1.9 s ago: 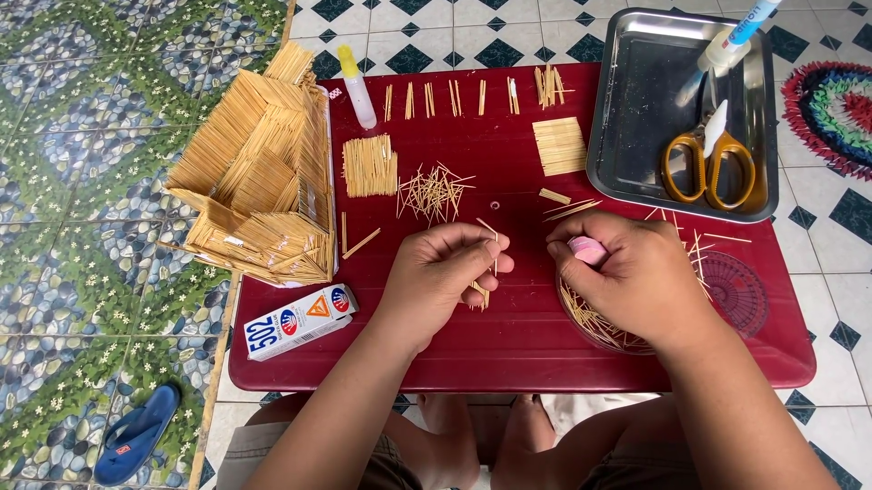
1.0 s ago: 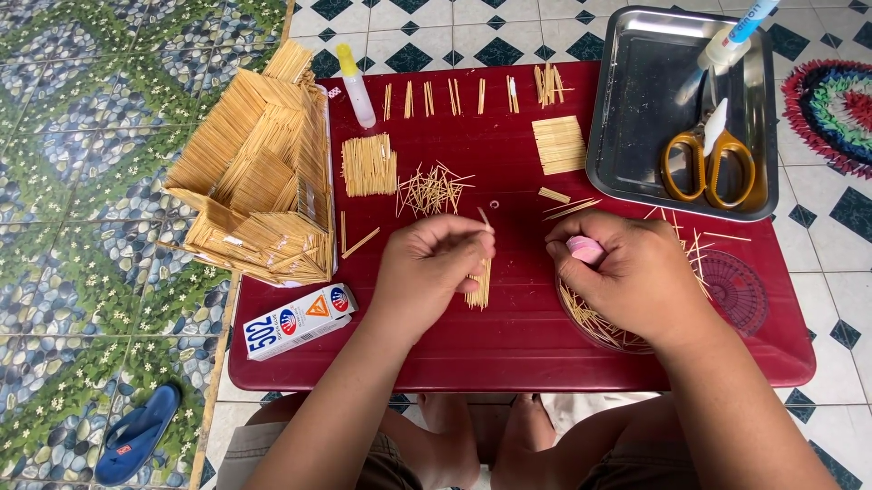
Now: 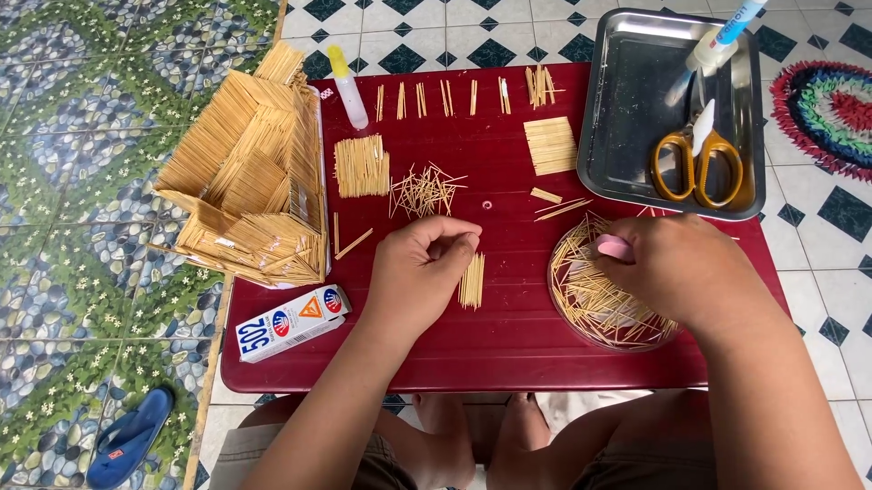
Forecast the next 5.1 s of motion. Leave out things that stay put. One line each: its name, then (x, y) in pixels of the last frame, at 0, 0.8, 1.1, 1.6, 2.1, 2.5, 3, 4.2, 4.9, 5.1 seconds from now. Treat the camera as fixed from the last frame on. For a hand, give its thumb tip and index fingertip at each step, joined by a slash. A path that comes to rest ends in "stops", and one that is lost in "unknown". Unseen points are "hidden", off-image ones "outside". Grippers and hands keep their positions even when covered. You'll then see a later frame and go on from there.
pink nail clipper: (613, 248) (590, 247) (577, 251) (574, 251) (576, 253) (579, 251) (610, 214) stops
wooden toothpick: hidden hidden hidden hidden hidden hidden (562, 217) (492, 230) (489, 223) (490, 223)
left hand: (471, 246)/(480, 236) (476, 250)/(485, 241) (478, 251)/(487, 240) (480, 252)/(490, 244) (482, 255)/(493, 247) (483, 256)/(494, 248) (494, 259)/(505, 246) (496, 246)/(497, 242) (488, 240)/(497, 238) (488, 241)/(497, 237)
right hand: (607, 266)/(610, 257) (584, 264)/(590, 249) (578, 265)/(582, 261) (572, 265)/(580, 256) (577, 272)/(578, 258) (580, 269)/(578, 257) (567, 226)/(571, 226) (569, 219)/(568, 214) stops

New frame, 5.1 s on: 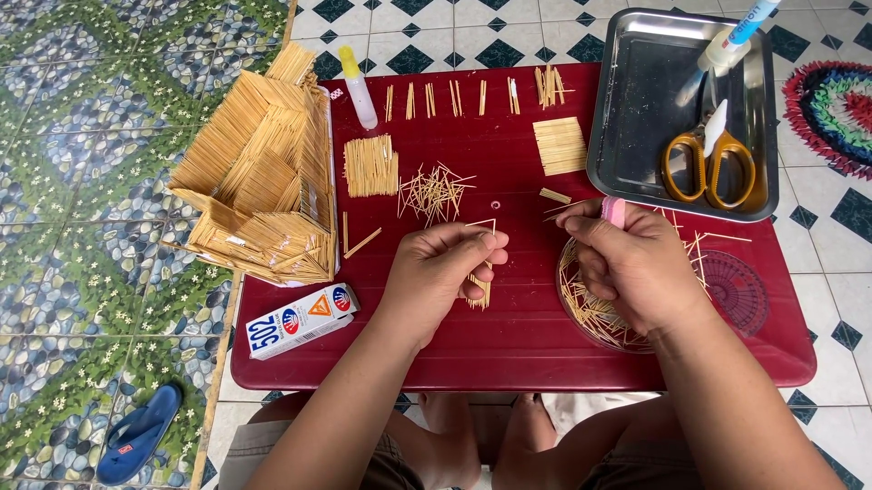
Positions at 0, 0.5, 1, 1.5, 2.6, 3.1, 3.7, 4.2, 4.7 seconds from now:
pink nail clipper: (613, 211) (614, 211) (620, 207) (617, 244) (615, 231) (608, 232) (625, 228) stops
wooden toothpick: hidden hidden hidden hidden (553, 239) (525, 257) (459, 200) (472, 208) hidden
left hand: (491, 242)/(500, 238) (496, 242)/(499, 239) (425, 209)/(424, 201) (467, 250)/(471, 231) (508, 255)/(514, 244) (508, 265)/(513, 263) (445, 204)/(454, 209) (459, 213)/(472, 223) (427, 199)/(417, 204)
right hand: (570, 223)/(571, 216) (572, 222)/(573, 215) (576, 217)/(576, 211) (604, 277)/(611, 259) (578, 257)/(566, 246) (558, 241)/(559, 246) (577, 238)/(572, 235) stops

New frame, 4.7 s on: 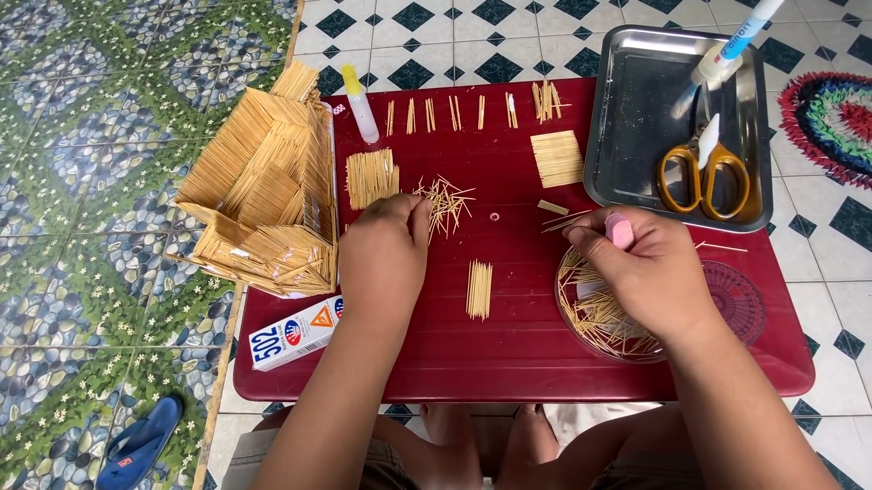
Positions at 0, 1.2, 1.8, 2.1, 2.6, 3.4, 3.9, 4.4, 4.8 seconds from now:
pink nail clipper: (620, 231) (616, 238) (584, 241) (606, 230) (615, 233) (569, 258) (545, 266) (543, 232) (542, 242)
wooden toothpick: hidden hidden (531, 262) (513, 243) hidden hidden hidden hidden hidden
wooden toothpick: hidden hidden hidden (538, 266) (538, 266) (508, 252) (502, 258) (512, 272) (507, 270)
left hand: (429, 203)/(418, 208) (475, 250)/(478, 241) (535, 283)/(536, 271) (512, 262)/(521, 262) (444, 231)/(428, 211) (506, 263)/(507, 255) (505, 267)/(505, 262) (511, 285)/(514, 277) (503, 276)/(512, 277)
right hand: (574, 241)/(569, 236) (595, 252)/(591, 249) (550, 255)/(538, 251) (568, 240)/(550, 237) (568, 241)/(561, 231) (524, 272)/(523, 271) (550, 261)/(532, 267) (548, 238)/(544, 263) (552, 249)/(549, 274)

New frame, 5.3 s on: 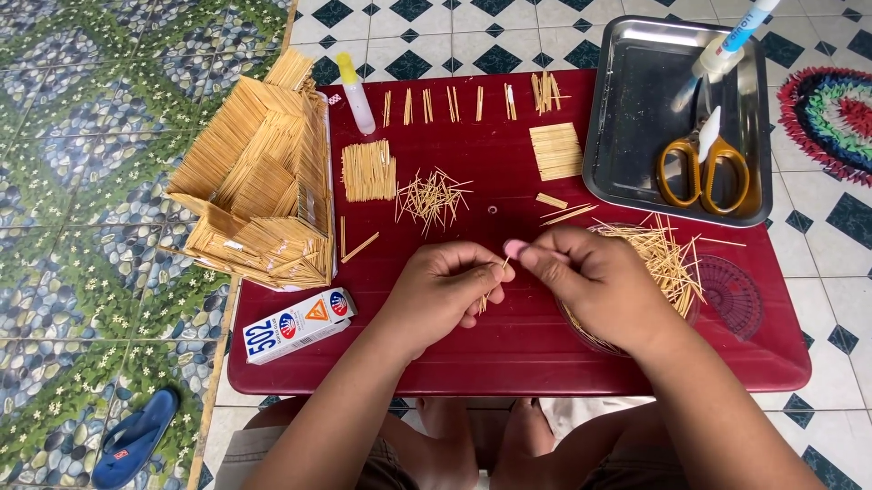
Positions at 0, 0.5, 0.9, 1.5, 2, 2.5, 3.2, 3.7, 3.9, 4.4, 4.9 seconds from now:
pink nail clipper: (518, 250) (517, 268) (517, 268) (539, 238) (520, 253) (575, 249) (549, 275) (548, 277) (546, 278) stops
wooden toothpick: (499, 275) (493, 249) (512, 264) (505, 272) (502, 277) (500, 267) (511, 269) (512, 270) stops
right hand: (526, 259)/(530, 278) (532, 264)/(520, 289) (529, 266)/(531, 297) (552, 244)/(546, 272) (537, 261)/(531, 270) (576, 257)/(559, 241) (514, 318)/(512, 230) (516, 315)/(511, 230) (516, 318)/(511, 234) (519, 323)/(515, 236) (522, 323)/(517, 240)

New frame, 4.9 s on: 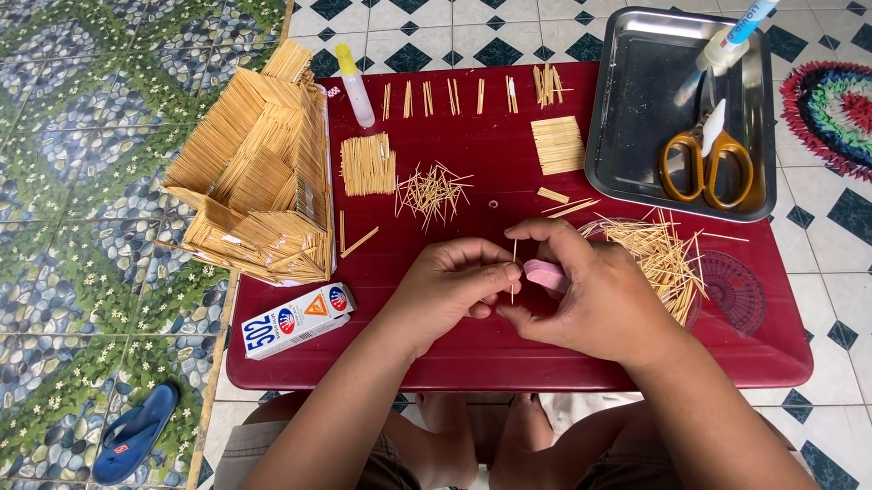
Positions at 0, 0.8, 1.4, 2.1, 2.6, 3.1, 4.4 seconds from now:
pink nail clipper: (544, 274) (546, 274) (548, 274) (554, 274) (559, 277) (562, 279) (638, 269)
left hand: (515, 270)/(518, 268) (512, 273)/(514, 276) (511, 275)/(516, 277) (509, 273)/(513, 274) (507, 273)/(511, 272) (507, 274)/(509, 275) (465, 238)/(462, 232)
right hand: (524, 318)/(519, 234) (523, 319)/(523, 237) (525, 316)/(525, 240) (527, 308)/(527, 245) (530, 291)/(525, 250) (529, 274)/(527, 266) (624, 301)/(648, 273)

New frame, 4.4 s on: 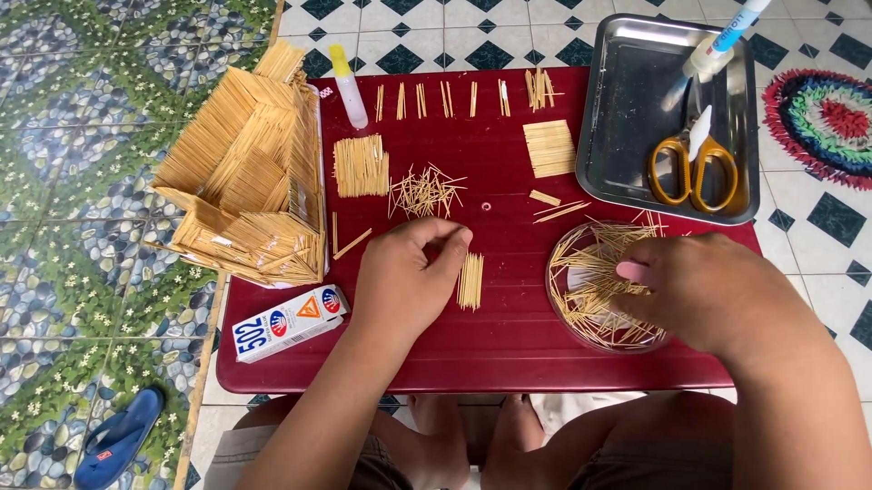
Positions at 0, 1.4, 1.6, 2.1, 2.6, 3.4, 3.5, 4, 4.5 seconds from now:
pink nail clipper: (632, 272) (616, 277) (625, 261) (592, 289) (612, 280) (591, 237) (627, 219) (659, 209) (652, 210)
wooden toothpick: hidden hidden hidden hidden hidden (526, 259) (518, 252) (472, 222) hidden
left hand: (462, 240)/(459, 234) (466, 243)/(464, 242) (469, 246)/(469, 245) (472, 247)/(471, 251) (473, 248)/(474, 249) (522, 277)/(526, 278) (515, 269)/(518, 271) (470, 238)/(479, 237) (429, 211)/(429, 203)
right hand: (619, 304)/(642, 276) (613, 303)/(611, 280) (615, 286)/(615, 278) (586, 316)/(600, 302) (611, 313)/(610, 297) (562, 247)/(548, 243) (595, 227)/(581, 223) (623, 213)/(614, 211) (617, 214)/(608, 213)

